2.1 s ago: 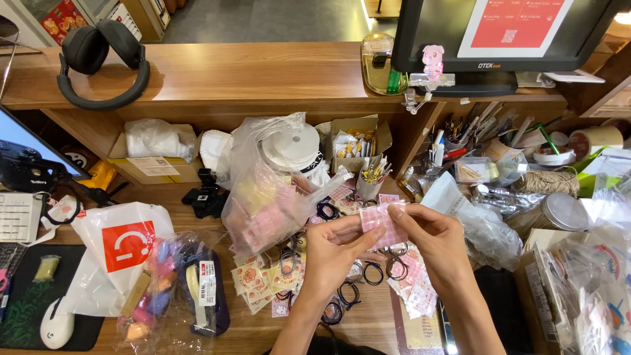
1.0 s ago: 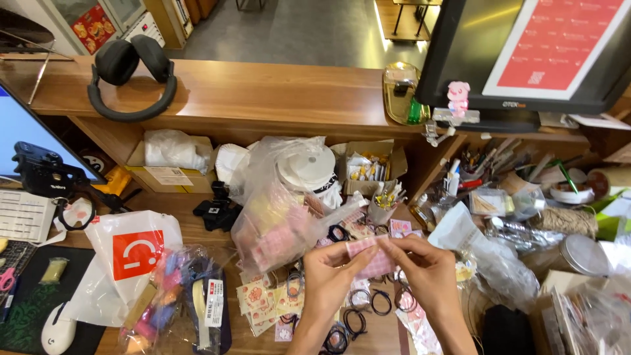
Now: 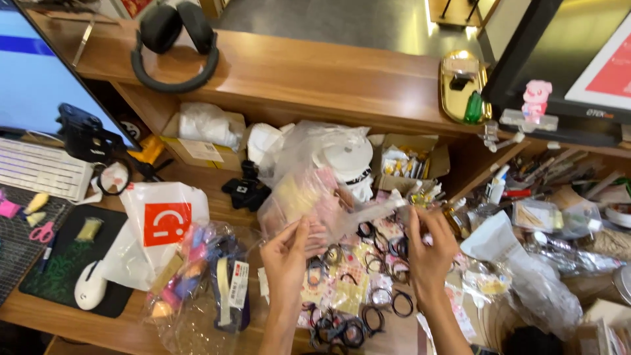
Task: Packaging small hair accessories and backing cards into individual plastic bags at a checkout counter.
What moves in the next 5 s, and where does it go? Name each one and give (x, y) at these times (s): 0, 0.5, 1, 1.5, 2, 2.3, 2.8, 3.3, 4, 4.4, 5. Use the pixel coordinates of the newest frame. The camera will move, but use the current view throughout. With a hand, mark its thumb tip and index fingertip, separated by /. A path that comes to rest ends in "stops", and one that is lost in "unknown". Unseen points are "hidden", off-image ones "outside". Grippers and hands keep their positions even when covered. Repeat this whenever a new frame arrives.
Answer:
yellow gingham card packet: (347, 296) (347, 296) (363, 285) (416, 253) (434, 278) (437, 274) (433, 276) (430, 275) (432, 281) (415, 280) (413, 287)
brown hair tie: hidden hidden (437, 274) (450, 266) (470, 269) (464, 279) (461, 273) (453, 276) (481, 269) (468, 270) (438, 273)
left hand: (308, 226)/(313, 218) (357, 266)/(361, 262) (360, 283)/(355, 269) (420, 264)/(405, 239) (426, 276)/(426, 260) (432, 284)/(432, 268) (437, 271)/(429, 255) (428, 276)/(425, 252) (427, 280)/(425, 254) (424, 265)/(419, 245) (419, 271)/(413, 245)
right hand: (409, 214)/(409, 209) (394, 288)/(392, 291) (435, 270)/(439, 258) (426, 261)/(431, 256) (453, 269)/(458, 262) (438, 273)/(442, 264) (441, 265)/(445, 256) (433, 266)/(434, 260) (461, 264)/(463, 256) (450, 266)/(447, 256) (421, 278)/(422, 265)

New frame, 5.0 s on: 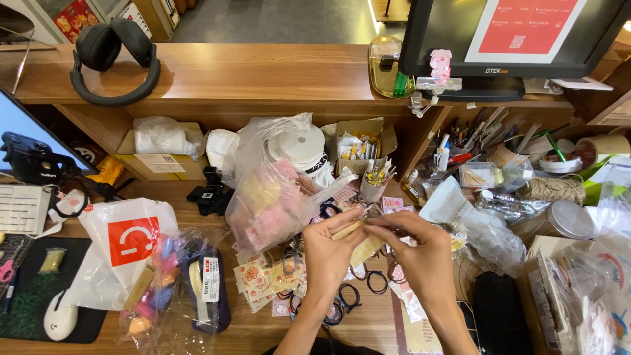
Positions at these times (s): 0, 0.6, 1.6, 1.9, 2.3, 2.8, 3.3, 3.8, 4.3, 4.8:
yellow gingham card packet: (359, 240) (368, 239) (376, 221) (381, 223) (386, 221) (372, 217) (382, 222) (385, 223) (384, 217) (387, 219)
brown hair tie: (381, 225) (395, 222) hidden hidden hidden hidden hidden hidden hidden hidden
left hand: (370, 231)/(363, 209) (387, 239)/(370, 207) (381, 229)/(377, 212) (385, 232)/(381, 214) (382, 225)/(380, 208) (370, 220)/(369, 212) (386, 243)/(379, 214) (383, 228)/(384, 217) (376, 218)/(373, 209) (383, 223)/(379, 210)
right hand: (367, 232)/(367, 221) (385, 225)/(387, 214) (389, 220)/(375, 215) (381, 233)/(370, 235) (393, 226)/(376, 222) (390, 224)/(389, 214) (396, 223)/(394, 217) (409, 213)/(402, 205) (415, 203)/(408, 209) (413, 205)/(412, 199)

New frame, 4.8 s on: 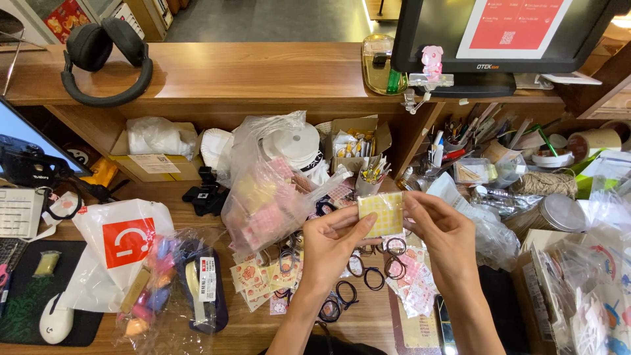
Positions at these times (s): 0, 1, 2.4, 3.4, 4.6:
large translucent bag of packets: (266, 193) (266, 193) (254, 184) (262, 183) (261, 200)
yellow gingham card packet: (381, 214) (389, 220) (355, 176) hidden hidden
left hand: (377, 218)/(372, 205) (385, 233)/(384, 209) (276, 209)/(285, 205) (279, 210)/(284, 204) (337, 262)/(340, 260)
right hand: (406, 200)/(405, 194) (392, 211)/(386, 207) (369, 174)/(369, 170) (347, 171)/(358, 183) (333, 225)/(338, 200)

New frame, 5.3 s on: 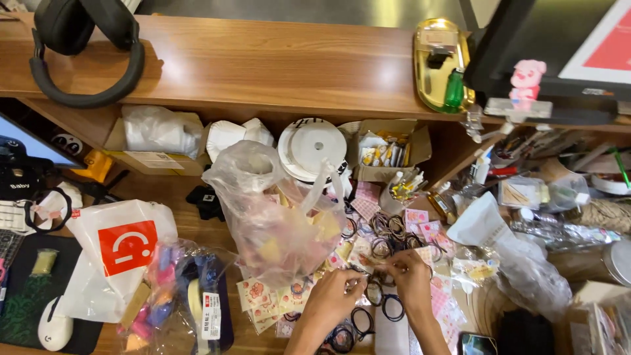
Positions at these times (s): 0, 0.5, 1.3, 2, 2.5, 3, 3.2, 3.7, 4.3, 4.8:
yellow gingham card packet: hidden (375, 274) (331, 313) (354, 313) (385, 238) (412, 243) (417, 245) (427, 253) (452, 273) (424, 273)
brown hair tie: hidden hidden hidden (391, 216) (422, 270) (436, 240) (435, 243) (444, 258) (459, 272) (455, 273)
yellow gingham card packet: hidden (393, 282) (390, 314) stops
left hand: (366, 284)/(364, 278) (381, 280)/(369, 255) (332, 312)/(311, 303) (360, 311)/(341, 294) (403, 252)/(389, 228) (424, 250)/(419, 224) (429, 259)/(429, 230) (441, 271)/(429, 235) (458, 301)/(454, 261) (461, 289)/(452, 251)
right hand: (386, 266)/(388, 264) (398, 277)/(397, 277) (378, 237)/(380, 230) (386, 220)/(383, 218) (437, 279)/(420, 255) (433, 253)/(438, 231) (436, 253)/(434, 233) (442, 274)/(443, 249) (457, 276)/(465, 262) (456, 284)/(448, 264)

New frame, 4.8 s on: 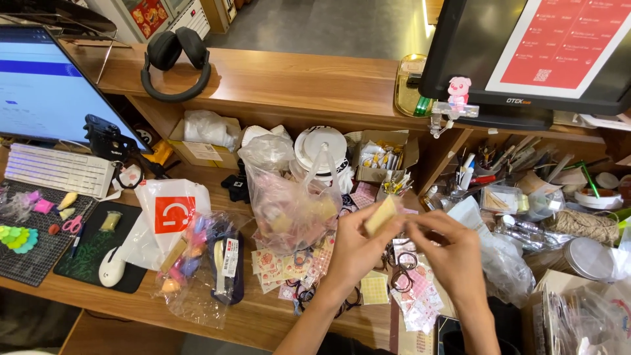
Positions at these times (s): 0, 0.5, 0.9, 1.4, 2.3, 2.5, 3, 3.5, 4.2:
yellow gingham card packet: (381, 216) (366, 194) (359, 190) (377, 190) (377, 190) (389, 196) (408, 180) (404, 177) (399, 194)
brown hair tie: (407, 223) (403, 204) (391, 206) (399, 187) hidden hidden hidden hidden hidden
left hand: (402, 224)/(403, 204) (393, 197)/(387, 185) (383, 192)/(374, 186) (395, 192)/(394, 175) (408, 203)/(396, 183) (414, 205)/(408, 187) (405, 183)/(397, 170) (399, 178)/(393, 172) (412, 192)/(406, 183)
right hand: (406, 230)/(403, 218) (409, 207)/(405, 197) (389, 201)/(383, 186) (402, 186)/(404, 181) (418, 194)/(399, 193) (398, 203)/(395, 196) (401, 181)/(395, 177) (394, 188)/(395, 178) (423, 181)/(427, 173)

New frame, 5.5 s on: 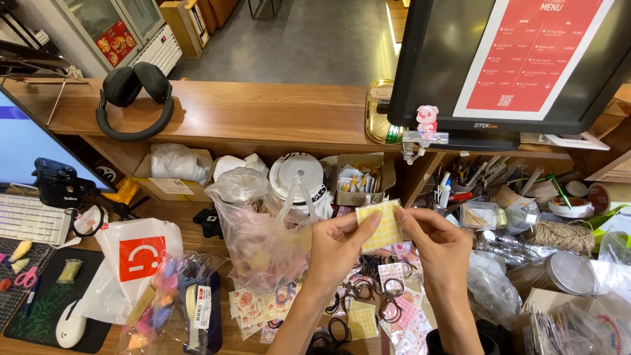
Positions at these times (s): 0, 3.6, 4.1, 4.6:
red-and-white checked card packet: (391, 274) (392, 276) (399, 279) (414, 242)
right hand: (402, 215)/(400, 212) (389, 280)/(404, 271) (395, 290)/(403, 286) (413, 250)/(420, 261)

